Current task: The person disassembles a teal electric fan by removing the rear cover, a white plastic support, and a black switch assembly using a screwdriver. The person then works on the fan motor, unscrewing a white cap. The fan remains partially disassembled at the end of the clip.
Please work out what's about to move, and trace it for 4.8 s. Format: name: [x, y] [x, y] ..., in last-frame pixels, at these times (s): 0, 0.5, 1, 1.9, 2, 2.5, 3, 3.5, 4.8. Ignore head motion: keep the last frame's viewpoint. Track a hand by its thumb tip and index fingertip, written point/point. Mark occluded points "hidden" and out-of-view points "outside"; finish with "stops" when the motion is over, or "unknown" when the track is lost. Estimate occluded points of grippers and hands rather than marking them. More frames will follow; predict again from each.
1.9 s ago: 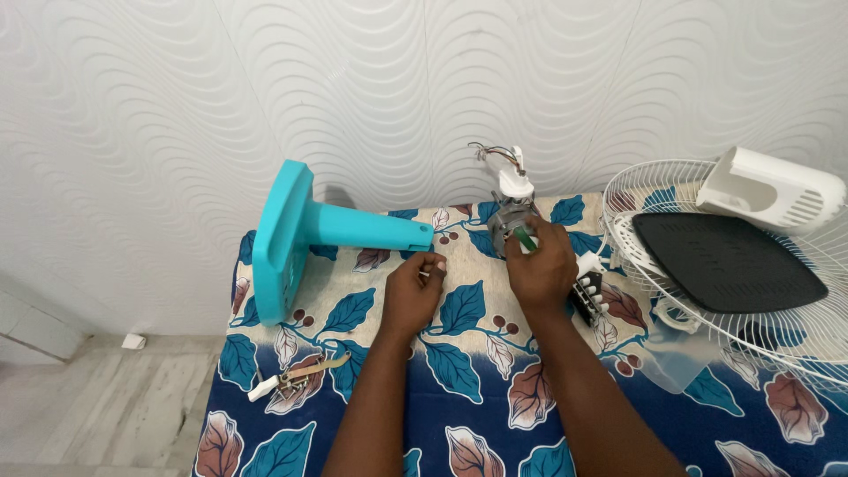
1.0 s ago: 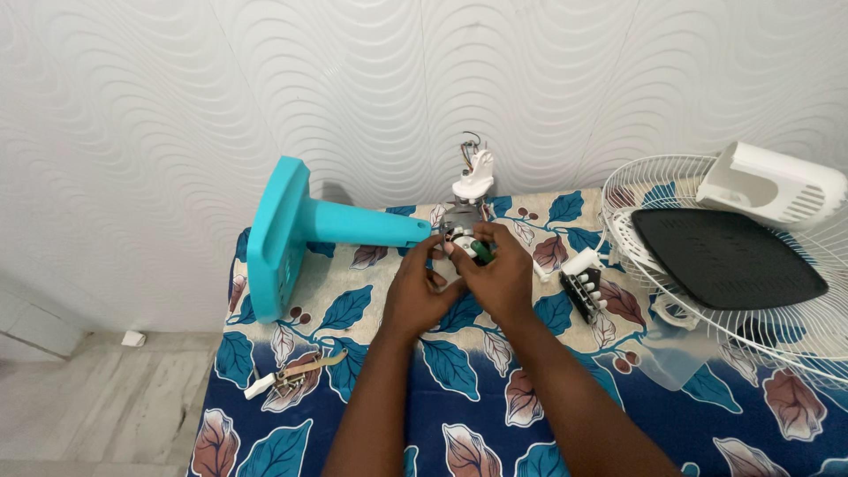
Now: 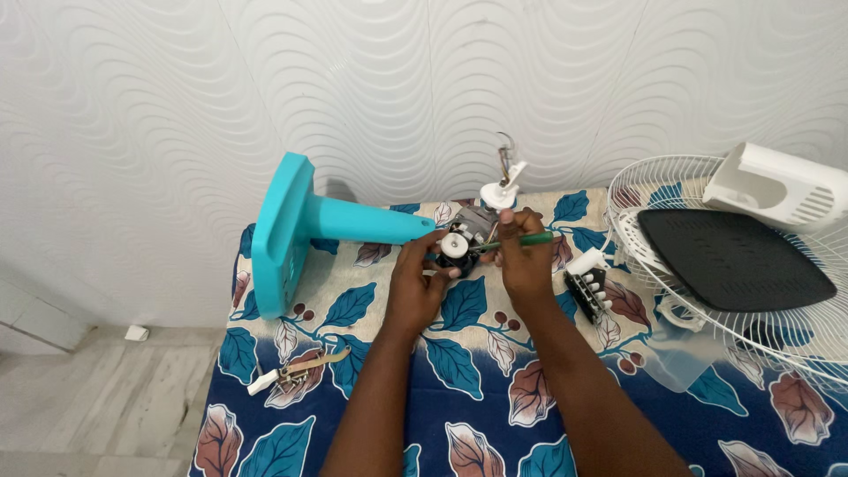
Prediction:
green-handled screwdriver: [522, 241] [491, 231] [494, 229] [489, 234] [488, 235] stops
right hand: [506, 217]/[501, 231] [474, 234]/[473, 232] [474, 234]/[474, 230] [466, 241]/[467, 236] [466, 242]/[467, 233] [467, 241]/[492, 194] [470, 243]/[482, 201] [464, 241]/[481, 199] [471, 238]/[483, 202]

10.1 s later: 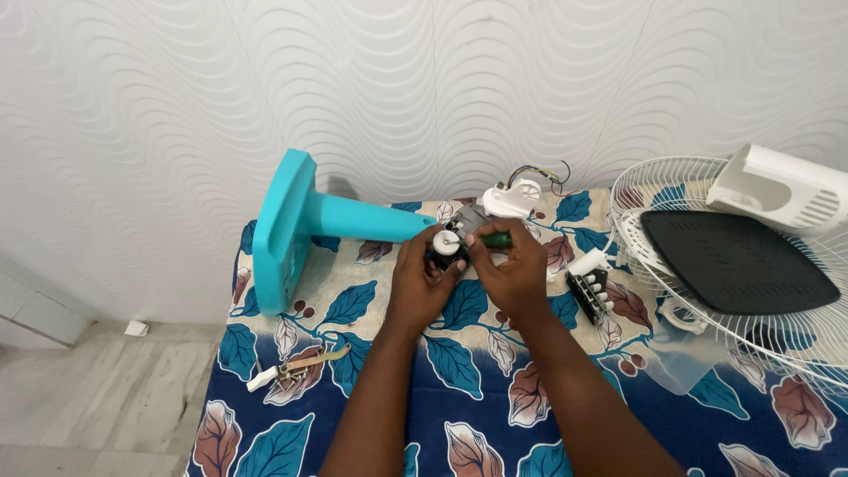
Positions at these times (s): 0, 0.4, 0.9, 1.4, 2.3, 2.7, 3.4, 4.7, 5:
green-handled screwdriver: [490, 240] [486, 264] [487, 270] [490, 260] [501, 234] [502, 235] [504, 237] [493, 238] [490, 227]
left hand: [464, 264]/[439, 225] [466, 267]/[442, 228] [462, 269]/[440, 228] [466, 269]/[439, 230] [472, 276]/[452, 230] stops
right hand: [470, 241]/[481, 232] [463, 260]/[460, 248] [458, 259]/[451, 259] [463, 251]/[466, 242] [477, 239]/[476, 236] [480, 238]/[482, 232] [475, 237]/[483, 235] [470, 241]/[477, 218] [477, 238]/[491, 199]

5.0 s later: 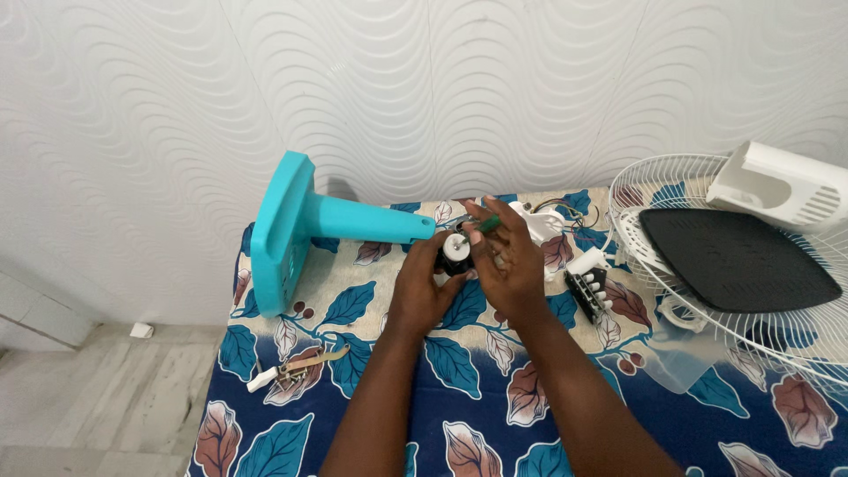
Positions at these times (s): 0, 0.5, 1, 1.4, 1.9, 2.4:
right hand: [473, 238]/[486, 199] [471, 236]/[484, 205] [477, 231]/[489, 198] [477, 232]/[500, 194] [476, 236]/[483, 207] [467, 236]/[469, 216]

